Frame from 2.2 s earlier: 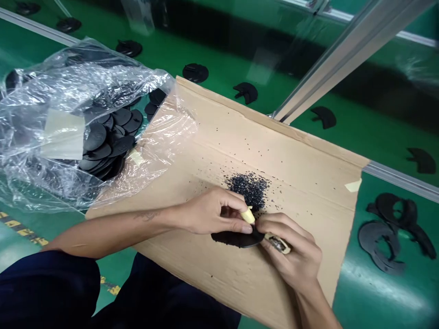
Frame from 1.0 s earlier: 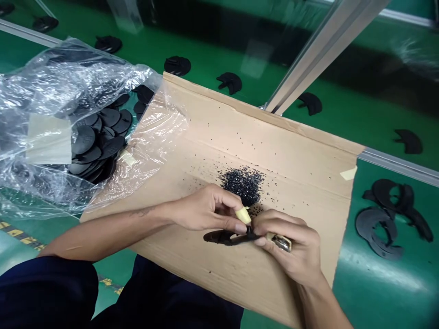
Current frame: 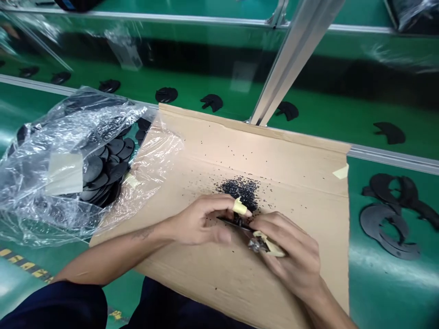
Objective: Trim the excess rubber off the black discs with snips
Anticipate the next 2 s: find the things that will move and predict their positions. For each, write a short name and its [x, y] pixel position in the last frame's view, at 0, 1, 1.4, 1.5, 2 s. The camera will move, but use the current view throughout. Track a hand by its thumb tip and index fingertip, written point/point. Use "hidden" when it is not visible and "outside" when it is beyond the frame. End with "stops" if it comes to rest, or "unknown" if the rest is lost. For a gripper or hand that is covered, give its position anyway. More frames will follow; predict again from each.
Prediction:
yellow-handled snips: [264, 244] [270, 263] [290, 241] [296, 234] [316, 207]
black rubber disc: [232, 222] [240, 221] [243, 215] [241, 221] [225, 193]
black notched crescent piece: [241, 228] [250, 232] [260, 225] [268, 227] [276, 223]
left hand: [242, 237]/[252, 221] [234, 219]/[235, 217] [235, 217]/[230, 210] [235, 214]/[227, 206] [224, 189]/[220, 184]
right hand: [254, 233]/[247, 228] [268, 241]/[256, 238] [267, 230]/[268, 227] [269, 224]/[272, 222] [287, 210]/[282, 202]

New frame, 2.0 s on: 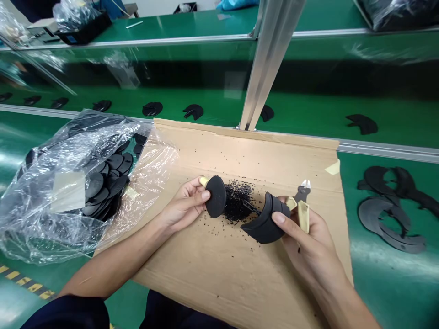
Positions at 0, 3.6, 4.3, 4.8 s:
yellow-handled snips: [301, 203] [274, 255] [288, 217] [293, 205]
black rubber disc: [215, 196] [246, 238] [239, 219] [224, 200]
black notched crescent piece: [266, 222] [265, 243] [256, 218] [256, 212]
left hand: [213, 193]/[211, 188] [255, 238]/[253, 227] [244, 226]/[249, 212] [231, 202]/[229, 188]
right hand: [273, 209]/[272, 201] [264, 253]/[262, 243] [263, 215]/[265, 204] [266, 207]/[270, 212]

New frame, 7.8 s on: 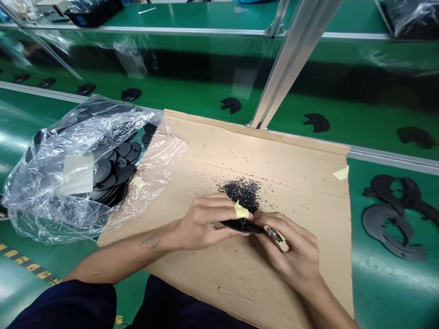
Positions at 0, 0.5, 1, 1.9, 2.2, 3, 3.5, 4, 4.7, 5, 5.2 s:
yellow-handled snips: [276, 238] [285, 233] [274, 242] [266, 223] [264, 224] [280, 232] [259, 240] [277, 217] [287, 229] [287, 230] [291, 225]
black rubber disc: [239, 226] [236, 218] [224, 239] [237, 218] [237, 221] [247, 211] [263, 216] [190, 98] [177, 87] stops
black notched crescent piece: [251, 228] [249, 220] [238, 239] [246, 221] [246, 223] [263, 218] [274, 220] [192, 99] [179, 87] stops
black notched crescent piece: [231, 104] [231, 104] [231, 104] [231, 104] [231, 104] [231, 104] [231, 104] [231, 104] [274, 176] [272, 216] [279, 216]
left hand: [248, 227]/[255, 221] [250, 226]/[257, 213] [247, 231]/[243, 235] [243, 221]/[253, 213] [245, 223]/[253, 215] [241, 213]/[247, 206] [249, 211]/[244, 211] [199, 89]/[196, 81] [255, 158]/[259, 161] [203, 170]/[205, 174] [155, 138]/[155, 136]
right hand: [258, 228]/[253, 224] [257, 223]/[258, 221] [255, 233]/[252, 235] [268, 216]/[259, 205] [268, 214]/[258, 207] [264, 222]/[260, 216] [275, 227]/[259, 223] [288, 214]/[276, 201] [288, 220]/[286, 198] [273, 224]/[269, 215] [273, 215]/[271, 205]

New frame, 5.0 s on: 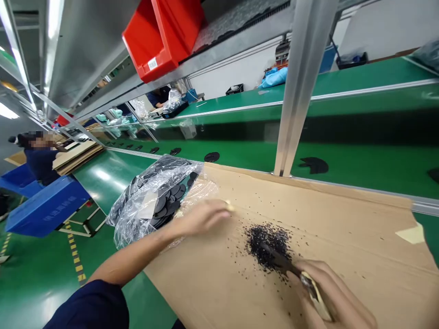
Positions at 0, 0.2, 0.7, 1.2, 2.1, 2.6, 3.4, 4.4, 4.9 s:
yellow-handled snips: [313, 292] [318, 286] [317, 287] [316, 287] [341, 278] [344, 281] [340, 283] [313, 305] [301, 299]
black notched crescent piece: [281, 260] [289, 261] [286, 259] [286, 260] [297, 266] [305, 267] [303, 269] [282, 279] [273, 277]
black rubber disc: hidden hidden hidden [189, 181] [262, 246] [273, 256] [284, 257] [267, 271] [264, 272]
left hand: [226, 212]/[229, 217] [193, 185]/[193, 183] [183, 189]/[187, 185] [187, 184]/[194, 175] [266, 243]/[270, 221] [273, 248]/[274, 241] [281, 250]/[288, 232] [275, 276]/[281, 259] [272, 276]/[275, 263]
right hand: [298, 282]/[289, 268] [295, 269]/[292, 257] [293, 269]/[290, 258] [293, 268]/[292, 259] [305, 261]/[308, 266] [310, 263]/[311, 264] [303, 267]/[301, 260] [291, 283]/[284, 277] [282, 281]/[275, 275]

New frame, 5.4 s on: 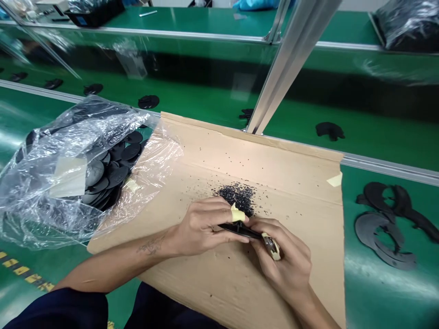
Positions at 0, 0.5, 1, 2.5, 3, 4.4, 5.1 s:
yellow-handled snips: [270, 246] [276, 243] [269, 255] [267, 232] [265, 233] [295, 247] [267, 233]
black notched crescent piece: [248, 233] [248, 235] [236, 252] [249, 230] [249, 233] [255, 233] [259, 242]
black rubber disc: [236, 228] [233, 236] [221, 245] [240, 228] [240, 230] [245, 228] [245, 235]
left hand: [252, 236]/[254, 222] [247, 227]/[249, 230] [252, 242]/[242, 246] [242, 229]/[256, 220] [242, 231]/[255, 221] [232, 216]/[251, 214] [242, 232]/[256, 226]
right hand: [255, 233]/[251, 232] [251, 233]/[250, 231] [250, 244]/[247, 242] [268, 220]/[260, 214] [271, 223]/[260, 221] [274, 231]/[270, 227] [273, 219]/[263, 216]

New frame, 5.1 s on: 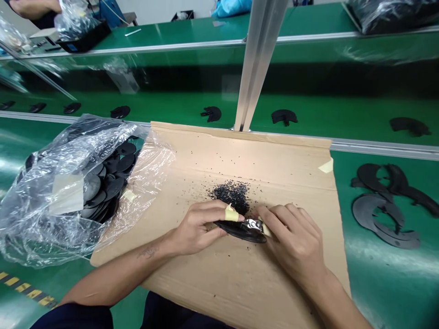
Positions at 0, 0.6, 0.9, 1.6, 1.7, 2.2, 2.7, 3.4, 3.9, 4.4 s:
yellow-handled snips: [259, 226] [261, 220] [282, 223] [267, 225] [265, 226] [268, 222] [274, 220] [284, 219] [293, 213] [278, 213]
black notched crescent piece: [248, 234] [251, 238] [242, 215] [221, 125] [197, 92] [164, 106] stops
black rubber disc: [235, 229] [237, 234] [232, 214] [217, 125] [195, 92] [163, 107] stops
black notched crescent piece: [211, 113] [211, 113] [211, 113] [211, 113] [211, 113] [215, 95] [232, 247] [271, 245] [267, 230] [250, 220]
black rubber disc: hidden hidden hidden hidden hidden hidden hidden [131, 154] [235, 215] [235, 214]
left hand: [233, 227]/[245, 220] [233, 227]/[249, 218] [231, 218]/[241, 204] [202, 128]/[208, 128] [190, 96]/[191, 95] [220, 107]/[218, 104] [230, 232]/[229, 232] [136, 150]/[133, 147] [233, 206]/[242, 194] [236, 206]/[236, 197]
right hand: [263, 211]/[253, 210] [269, 210]/[259, 210] [261, 214]/[255, 205] [273, 218]/[258, 203] [273, 219]/[257, 203] [278, 216]/[259, 200] unknown

